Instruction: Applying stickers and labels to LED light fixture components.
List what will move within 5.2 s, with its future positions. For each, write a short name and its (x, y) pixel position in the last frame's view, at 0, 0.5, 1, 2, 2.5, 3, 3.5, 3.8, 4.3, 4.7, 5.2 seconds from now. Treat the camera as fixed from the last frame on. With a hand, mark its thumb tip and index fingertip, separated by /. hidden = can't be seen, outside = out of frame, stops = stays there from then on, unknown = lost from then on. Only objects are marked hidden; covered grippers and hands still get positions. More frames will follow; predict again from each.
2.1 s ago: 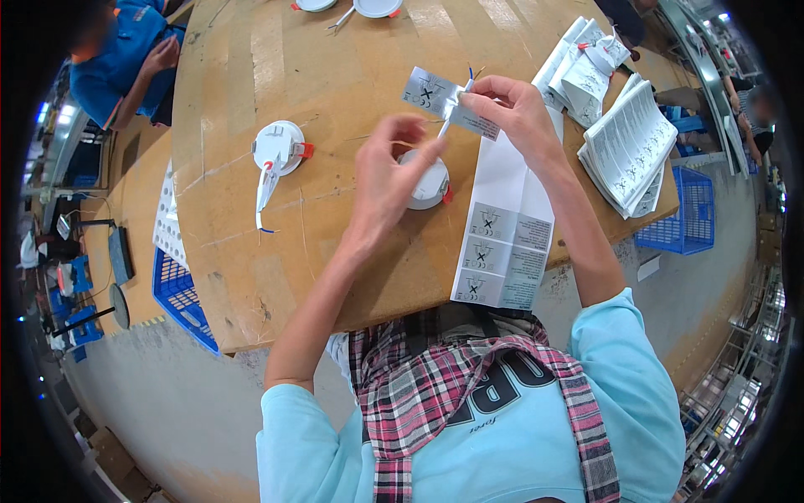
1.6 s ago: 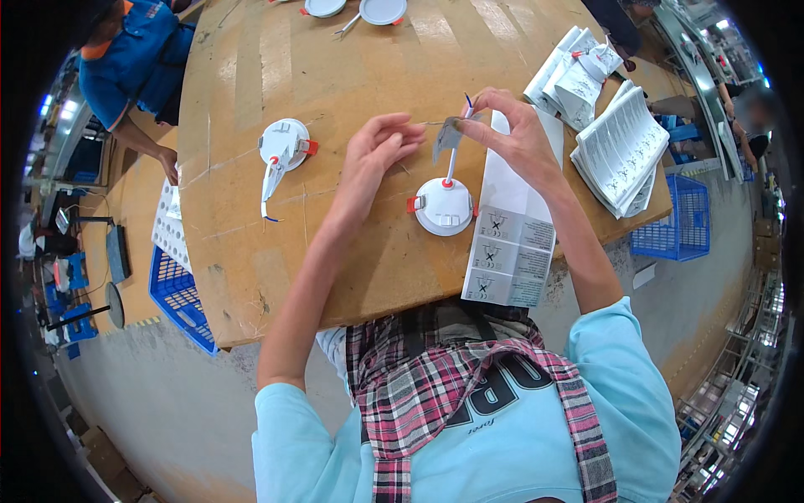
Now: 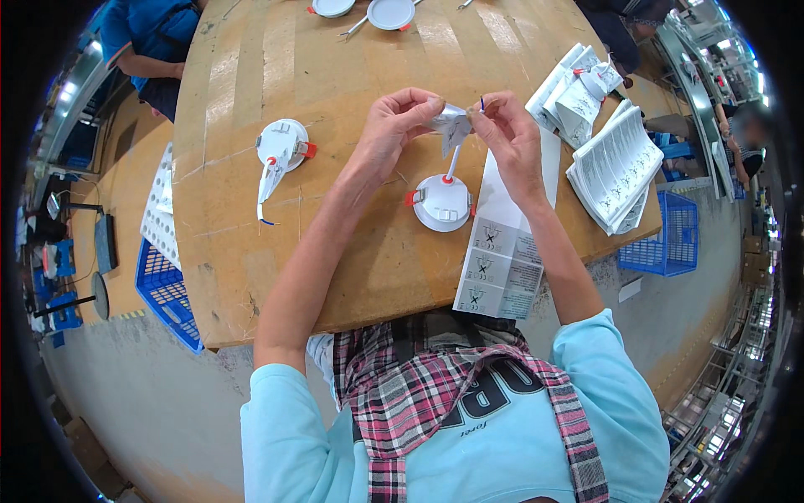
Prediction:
silver printed label: (451, 123) (452, 118) (442, 125) (422, 127) (439, 171) (448, 155) (434, 151) (436, 153) (460, 129) (478, 136) (467, 163)
white round LED downlight with cable and red clips: (442, 202) (442, 196) (453, 199) (459, 231) (459, 231) (443, 208) (466, 213) (470, 208) (468, 150) (432, 167) (441, 173)
left hand: (436, 101)/(441, 104) (436, 92)/(438, 94) (429, 103)/(424, 84) (412, 108)/(404, 114) (433, 157)/(423, 161) (441, 109)/(436, 111) (459, 116)/(459, 109) (456, 119)/(468, 102) (395, 108)/(420, 83) (437, 135)/(438, 134) (375, 142)/(373, 117)
right hand: (470, 117)/(475, 112) (473, 103)/(473, 107) (467, 110)/(473, 109) (492, 128)/(508, 114) (449, 176)/(449, 185) (461, 189)/(466, 195) (486, 143)/(463, 102) (467, 153)/(473, 134) (486, 134)/(502, 121) (483, 122)/(491, 120) (476, 154)/(480, 153)

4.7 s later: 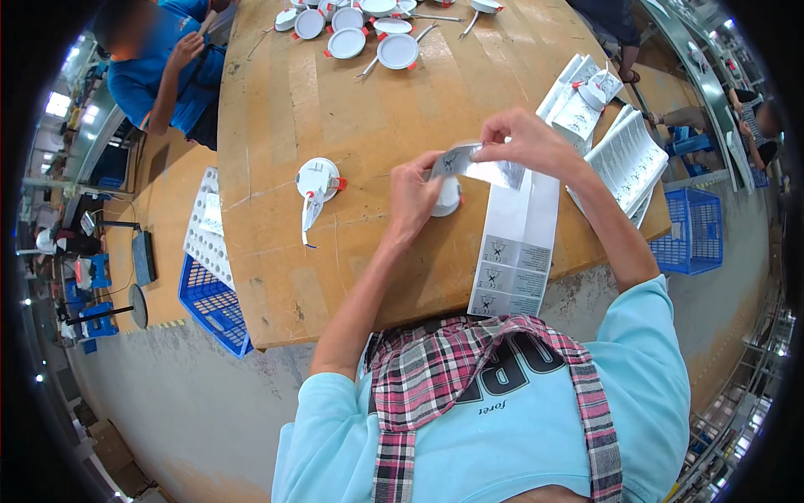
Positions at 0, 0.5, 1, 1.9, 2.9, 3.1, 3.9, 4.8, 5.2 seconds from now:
silver printed label: (477, 165) (467, 190) (442, 170) (438, 157) (464, 180) (447, 187) (439, 143) (439, 146) (445, 149)
left hand: (446, 163)/(448, 161) (391, 179)/(389, 155) (427, 165)/(425, 163) (420, 153)/(421, 153) (400, 170)/(399, 144) (435, 187)/(416, 157) (422, 141)/(425, 139) (425, 144)/(428, 143) (431, 143)/(436, 143)
right hand: (480, 152)/(489, 149) (473, 183)/(479, 180) (456, 169)/(461, 158) (450, 153)/(450, 143) (462, 170)/(460, 170) (456, 179)/(458, 175) (461, 136)/(456, 122) (460, 144)/(455, 136) (451, 142)/(454, 130)

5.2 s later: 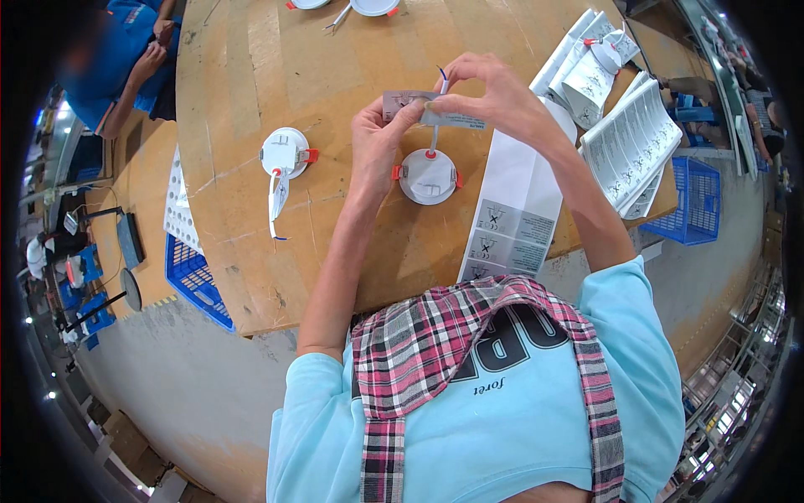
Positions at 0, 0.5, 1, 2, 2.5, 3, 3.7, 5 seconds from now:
silver printed label: (433, 109) (439, 100) (434, 101) (432, 136) (437, 109) (436, 106) (448, 91) (471, 183)
white round LED downlight with cable and red clips: (427, 176) (427, 170) (425, 171) (442, 176) (442, 170) (447, 164) (436, 163) (424, 184)
left hand: (416, 102)/(422, 102) (444, 133)/(403, 97) (438, 124)/(430, 114) (444, 95)/(464, 103) (430, 93)/(437, 92) (419, 91)/(424, 79) (456, 116)/(458, 114) (423, 155)/(422, 137)
right hand: (440, 101)/(445, 86) (440, 89)/(454, 93) (436, 87)/(450, 98) (447, 119)/(449, 111) (450, 112)/(459, 102) (454, 98)/(459, 90) (466, 96)/(453, 59) (468, 157)/(469, 150)

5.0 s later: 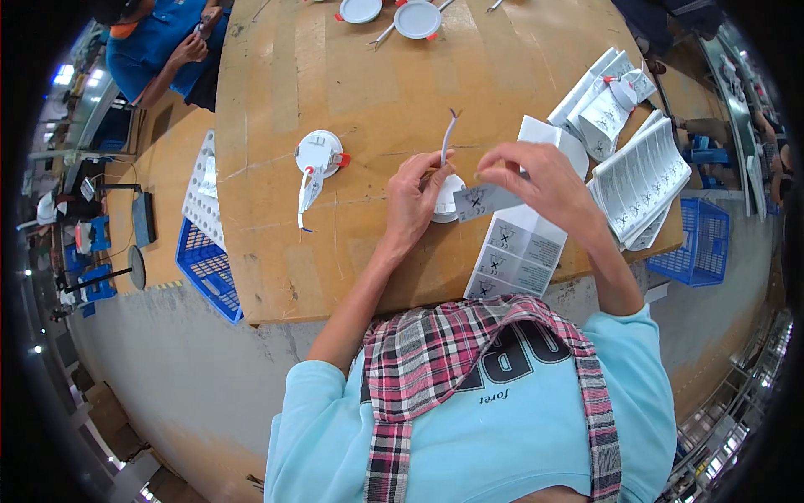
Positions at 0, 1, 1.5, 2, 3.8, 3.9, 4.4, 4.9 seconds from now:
silver printed label: (487, 199) (516, 144) (492, 165) (477, 164) (448, 125) stops
left hand: (445, 172)/(446, 155) (445, 171)/(450, 154) (469, 154)/(458, 138) (465, 160)/(456, 160) (426, 116)/(424, 119) (425, 117)/(425, 118) (430, 118)/(429, 119) (435, 118)/(433, 121)
right hand: (487, 173)/(488, 169) (500, 110)/(487, 128) (487, 131)/(476, 125) (493, 159)/(484, 140) (466, 119)/(463, 114) (466, 119)/(463, 114) (470, 114)/(463, 115) (481, 116)/(481, 109)

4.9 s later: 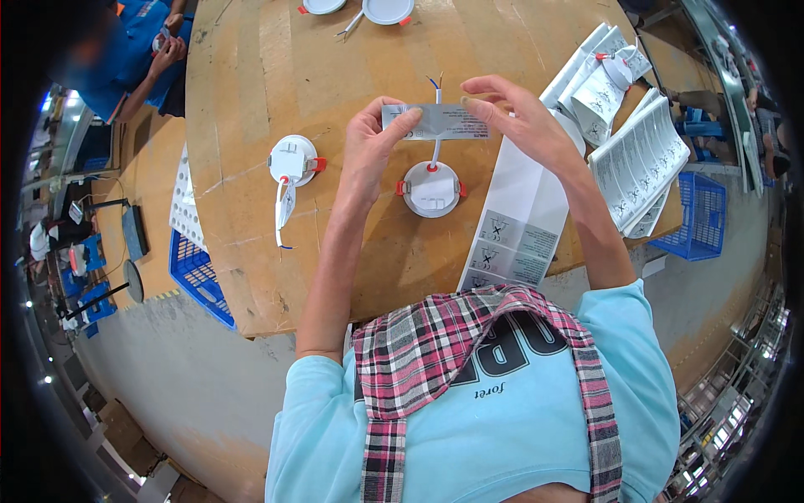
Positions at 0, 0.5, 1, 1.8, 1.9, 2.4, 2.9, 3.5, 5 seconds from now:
silver printed label: (435, 122) (451, 119) (447, 121) (442, 135) (442, 130) (446, 120) (441, 117) stops
left hand: (415, 111)/(413, 115) (399, 114)/(393, 107) (444, 138)/(444, 145) (467, 107)/(487, 114) (465, 108)/(479, 115) (432, 104)/(439, 102) (425, 103)/(434, 101) stops
right hand: (466, 106)/(466, 97) (450, 109)/(461, 115) (453, 109)/(458, 115) (464, 130)/(466, 122) (465, 129)/(468, 117) (468, 119)/(476, 112) (457, 119)/(472, 115) (456, 118)/(468, 111) (456, 114)/(460, 99)

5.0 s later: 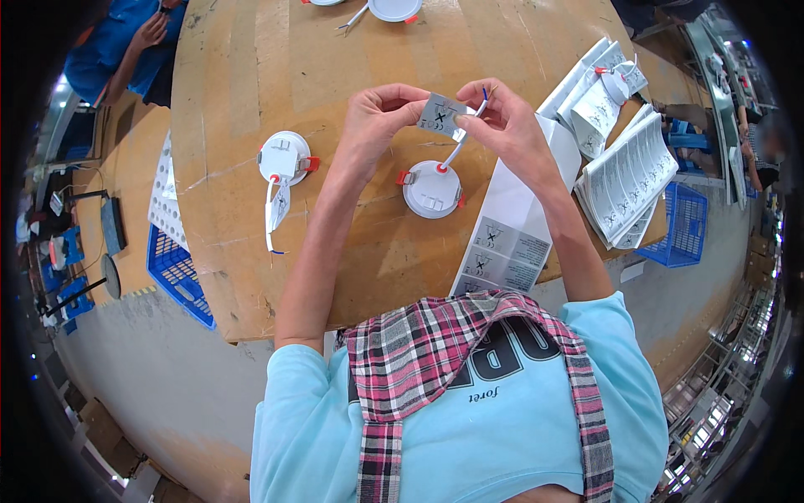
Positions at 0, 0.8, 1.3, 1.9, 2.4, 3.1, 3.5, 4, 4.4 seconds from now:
silver printed label: (442, 117) (442, 118) (438, 118) (445, 120) (468, 128) (472, 126) (458, 126) (471, 135) (472, 135)
white round LED downlight with cable and red clips: (432, 189) (427, 188) (426, 188) (428, 188) (434, 181) (440, 174) stops
left hand: (427, 103)/(431, 103) (425, 105)/(428, 103) (421, 105)/(426, 101) (432, 107)/(434, 104) (461, 125)/(460, 115) (464, 126)/(463, 117) (422, 93)/(423, 93) (440, 94)/(441, 96) (432, 96)/(449, 83)
right hand: (460, 119)/(463, 104) (459, 121)/(454, 113) (459, 124)/(452, 115) (465, 125)/(459, 118) (479, 126)/(471, 118) (480, 133)/(489, 137) (497, 156)/(501, 160) (526, 119)/(516, 104) (482, 128)/(482, 124)

